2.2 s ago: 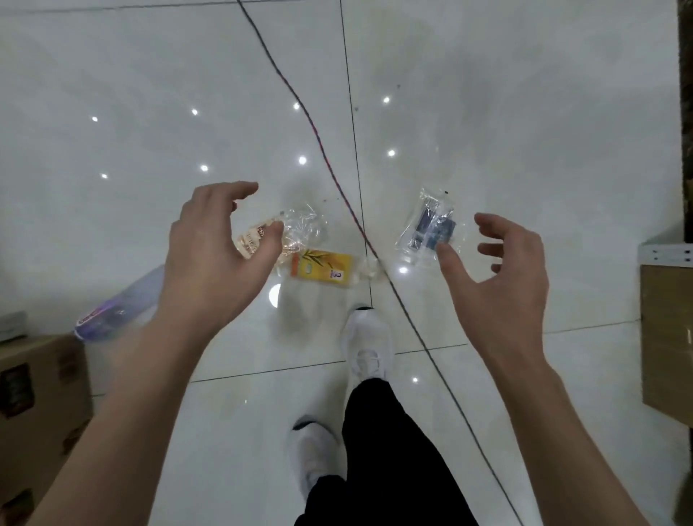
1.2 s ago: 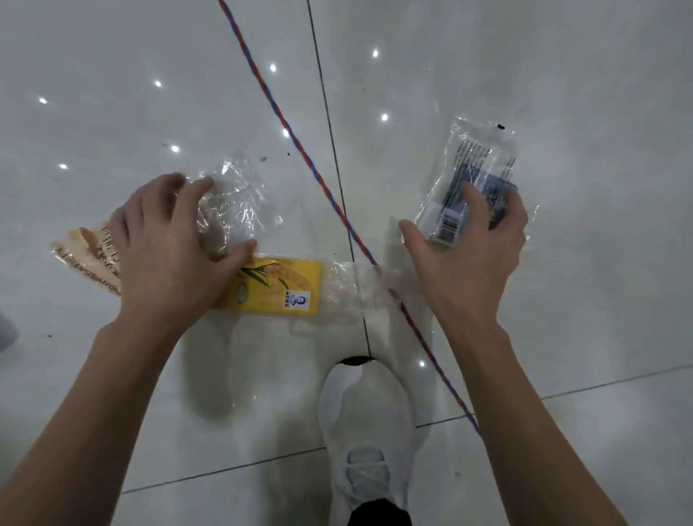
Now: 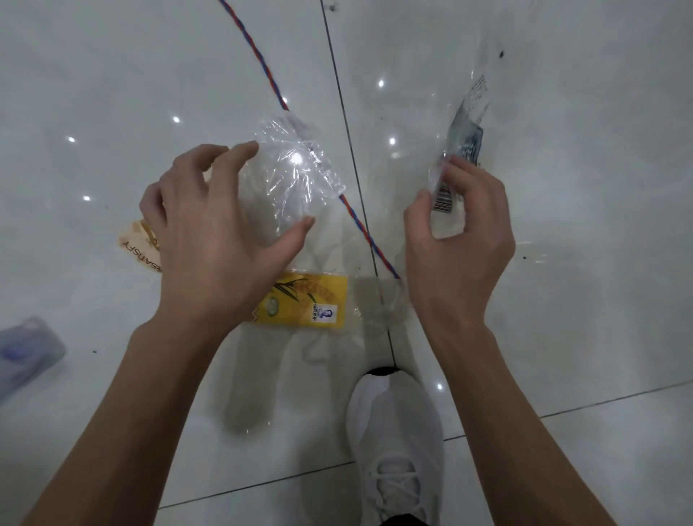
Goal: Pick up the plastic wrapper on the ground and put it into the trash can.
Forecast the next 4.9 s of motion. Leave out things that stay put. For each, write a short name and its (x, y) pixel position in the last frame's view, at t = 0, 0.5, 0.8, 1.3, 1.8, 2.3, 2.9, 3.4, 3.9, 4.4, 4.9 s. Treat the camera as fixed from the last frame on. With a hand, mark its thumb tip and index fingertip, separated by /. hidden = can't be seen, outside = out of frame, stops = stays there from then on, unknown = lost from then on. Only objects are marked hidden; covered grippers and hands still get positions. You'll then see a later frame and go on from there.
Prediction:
clear wrapper with tan printed end: (260, 195) outside hidden hidden hidden hidden hidden hidden hidden hidden hidden

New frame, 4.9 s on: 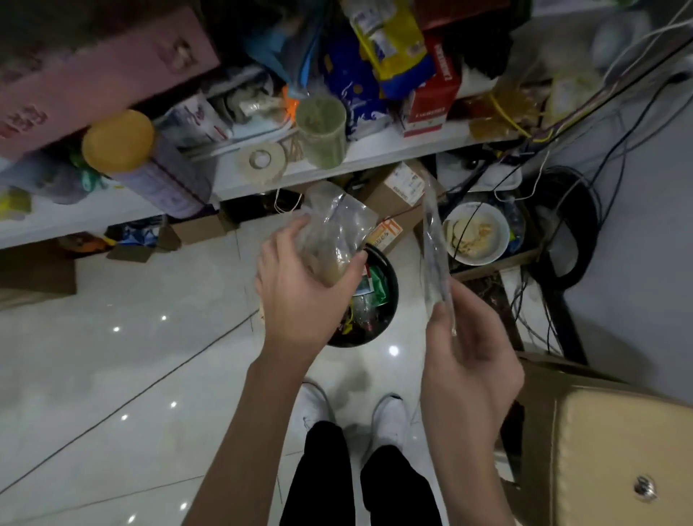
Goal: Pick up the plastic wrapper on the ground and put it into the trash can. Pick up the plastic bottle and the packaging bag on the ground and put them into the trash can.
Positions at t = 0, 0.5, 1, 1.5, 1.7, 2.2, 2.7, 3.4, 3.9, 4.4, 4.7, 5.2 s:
clear wrapper with tan printed end: (329, 239) (335, 265) (339, 299) (338, 303) (338, 303) (338, 303) (338, 303) (338, 303) hidden hidden hidden hidden
clear wrapper with blue label: (435, 252) (381, 272) (367, 279) (364, 285) (364, 285) (364, 285) (364, 285) hidden hidden hidden hidden hidden
left hand: (364, 254)/(311, 217) (351, 276)/(319, 255) (336, 281)/(316, 265) (313, 269)/(291, 249) (299, 253)/(270, 225) unknown
right hand: (441, 309)/(448, 285) (381, 301)/(383, 289) (362, 297)/(369, 284) (354, 277)/(365, 259) (342, 252)/(358, 224) unknown

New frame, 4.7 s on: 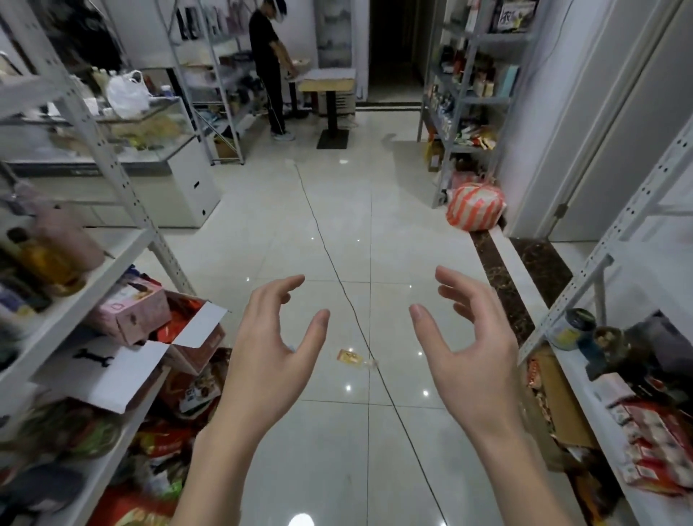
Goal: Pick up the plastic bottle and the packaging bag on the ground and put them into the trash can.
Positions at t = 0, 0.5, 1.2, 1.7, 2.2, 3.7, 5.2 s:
yellow and clear packaging bag: (351, 357) (351, 357) (351, 357) (351, 357) (351, 357) (351, 357) (311, 164)
clear bluish plastic bottle: (281, 355) (281, 355) (281, 355) (281, 355) (281, 355) (281, 355) (272, 169)
left hand: (323, 313)/(305, 275) (308, 261)/(287, 236) (235, 221)/(223, 210) (272, 219)/(264, 214) (291, 289)/(286, 284) (299, 359)/(296, 347) (282, 173)/(267, 157)
right hand: (415, 309)/(435, 269) (378, 250)/(390, 224) (295, 210)/(303, 194) (318, 216)/(325, 207) (323, 288)/(329, 281) (332, 360)/(339, 347) (298, 163)/(315, 153)

